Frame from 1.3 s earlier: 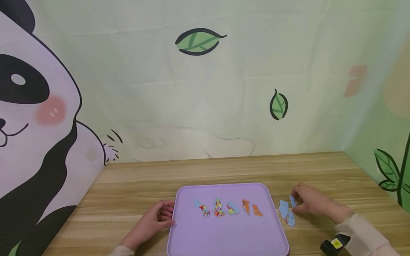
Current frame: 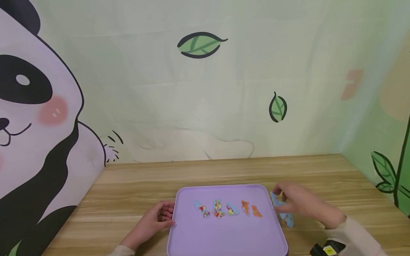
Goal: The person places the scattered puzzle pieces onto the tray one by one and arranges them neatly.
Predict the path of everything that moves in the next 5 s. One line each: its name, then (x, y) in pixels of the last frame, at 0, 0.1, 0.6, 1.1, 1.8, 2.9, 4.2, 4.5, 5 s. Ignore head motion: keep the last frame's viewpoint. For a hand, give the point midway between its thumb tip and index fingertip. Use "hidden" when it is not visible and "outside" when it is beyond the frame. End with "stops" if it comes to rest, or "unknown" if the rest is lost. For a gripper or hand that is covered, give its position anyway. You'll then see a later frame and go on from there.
narrow light blue puzzle piece: (275, 200) (272, 201) (257, 205) (244, 214) (228, 223) (219, 230) stops
right hand: (266, 197) (263, 197) (250, 201) (239, 208) (223, 217) (215, 225) (233, 204) (242, 200) (255, 199)

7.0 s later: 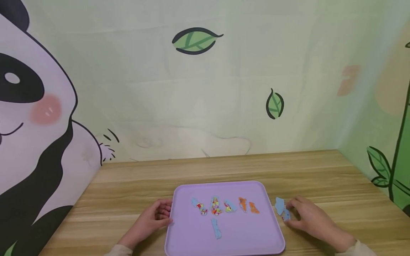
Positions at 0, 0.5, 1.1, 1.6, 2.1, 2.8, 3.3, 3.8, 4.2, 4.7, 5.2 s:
blue puzzle piece with red marks: (286, 215) (287, 215) (287, 215) (284, 212) (274, 215) (256, 216) (243, 220) (234, 223) (229, 227) (226, 230) (225, 232)
right hand: (276, 210) (277, 210) (277, 208) (275, 208) (265, 210) (249, 210) (238, 213) (230, 216) (225, 219) (222, 223) (221, 225)

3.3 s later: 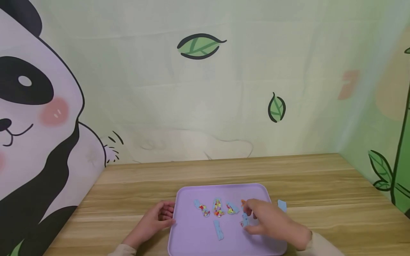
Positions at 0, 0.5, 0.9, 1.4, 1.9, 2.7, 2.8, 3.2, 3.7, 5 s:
blue puzzle piece with red marks: (245, 221) (237, 224) (231, 228) (229, 232) stops
right hand: (240, 214) (232, 217) (227, 220) (224, 224) (223, 226) (225, 220) (227, 217) (233, 208) (243, 202) (268, 193)

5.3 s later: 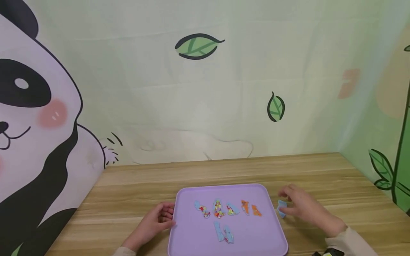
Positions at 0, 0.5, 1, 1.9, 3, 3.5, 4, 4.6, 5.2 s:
wide light blue puzzle piece: (282, 208) (282, 207) (282, 207) (281, 206) (269, 209) (261, 214) (252, 221) (244, 229) (241, 234)
right hand: (270, 197) (271, 201) (272, 203) (271, 202) (259, 203) (252, 208) (244, 215) (237, 223) (235, 226)

